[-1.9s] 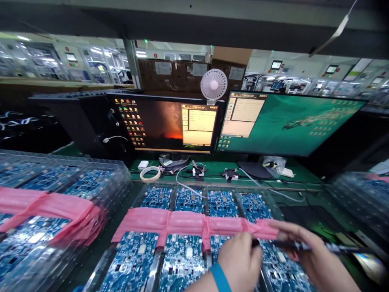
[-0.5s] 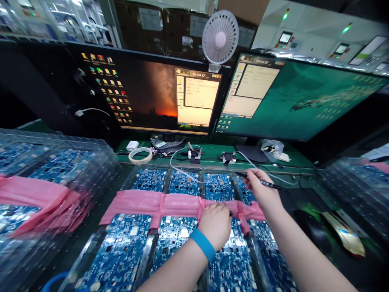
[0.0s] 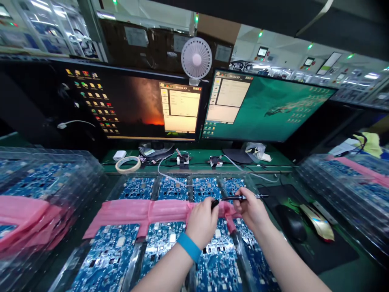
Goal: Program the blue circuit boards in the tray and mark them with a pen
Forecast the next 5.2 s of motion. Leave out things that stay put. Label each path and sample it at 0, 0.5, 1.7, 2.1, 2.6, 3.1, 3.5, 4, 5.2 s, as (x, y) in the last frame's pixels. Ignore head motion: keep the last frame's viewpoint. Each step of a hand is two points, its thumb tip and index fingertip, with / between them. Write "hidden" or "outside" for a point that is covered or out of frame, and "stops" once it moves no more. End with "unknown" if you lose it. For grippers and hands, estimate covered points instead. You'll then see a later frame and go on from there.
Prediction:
black marker pen: (244, 197) (239, 203) (232, 202) (237, 210) (239, 214) (240, 222) (241, 220) stops
black pen cap: (215, 204) (222, 208) (215, 209) (219, 214) (220, 216) (222, 220) stops
white programming cable: (249, 173) (249, 173) (249, 173) (246, 170) (263, 155) (261, 200) (271, 197) (242, 182) (215, 196)
left hand: (217, 206)/(215, 202) (223, 213)/(225, 208) (222, 211)/(224, 205) (225, 217)/(226, 214) (224, 221)/(226, 219) (226, 226)/(226, 222) (225, 225)/(225, 222) (225, 223)/(225, 220) (226, 221)/(225, 222)
right hand: (241, 188)/(238, 195) (228, 194)/(225, 202) (223, 201)/(216, 200) (245, 173)/(242, 167) (300, 160)/(298, 157) (319, 253)/(310, 252) (358, 283)/(346, 285) (274, 200)/(271, 185) (236, 183)/(234, 183)

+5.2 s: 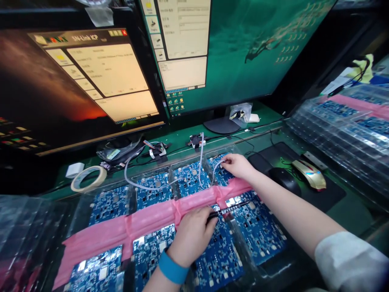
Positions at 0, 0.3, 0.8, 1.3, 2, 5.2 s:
white programming cable: (204, 182) (204, 186) (202, 185) (202, 187) (201, 186) (197, 187)
left hand: (216, 218)/(216, 215) (216, 220)/(217, 217) (216, 222)/(217, 217) (216, 222)/(215, 220) (216, 223)/(216, 221) (189, 207)/(185, 206)

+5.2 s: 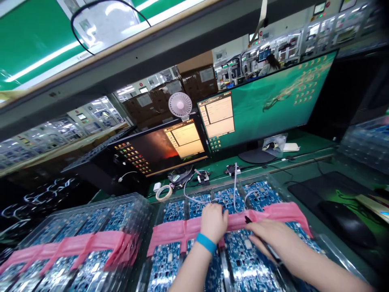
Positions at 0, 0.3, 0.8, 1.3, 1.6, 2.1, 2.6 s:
white programming cable: (187, 195) (187, 191) (186, 190) (185, 189) (175, 191) stops
left hand: (227, 213)/(225, 214) (226, 203)/(221, 203) (225, 198)/(222, 201) (222, 195)/(220, 199) (198, 198)/(197, 206) (194, 203)/(194, 210) (194, 203)/(194, 210)

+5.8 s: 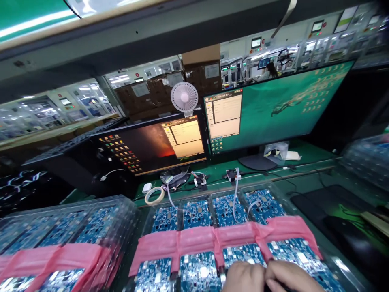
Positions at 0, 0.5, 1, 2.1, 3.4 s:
black marker pen: hidden (326, 244) (284, 195) (210, 206) (263, 221)
black pen cap: hidden (258, 268) (259, 267) (271, 288) (231, 238)
left hand: (264, 287)/(259, 277) (266, 284)/(259, 271) (266, 280)/(258, 271) outside/(274, 281) (234, 239)/(235, 236)

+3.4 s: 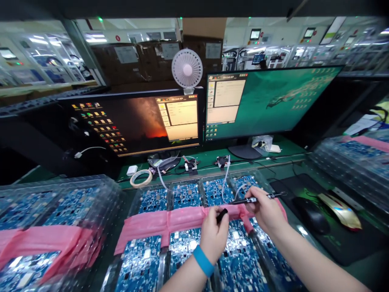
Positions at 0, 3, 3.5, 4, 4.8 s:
black marker pen: (254, 199) (245, 209) stops
left hand: (225, 215)/(225, 213) (229, 215)/(233, 224) stops
right hand: (250, 188)/(249, 200) (226, 208)/(220, 214) stops

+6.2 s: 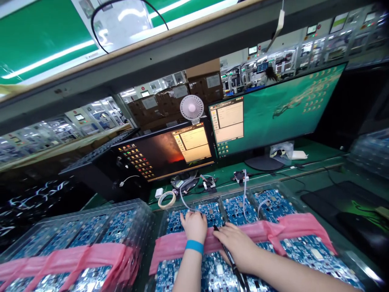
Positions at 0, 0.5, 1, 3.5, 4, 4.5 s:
white programming cable: (181, 195) (188, 196) (187, 195) (170, 199) stops
left hand: (203, 214)/(201, 218) (201, 216)/(202, 219) (203, 214)/(202, 218) (272, 277)/(272, 290) (267, 289)/outside outside

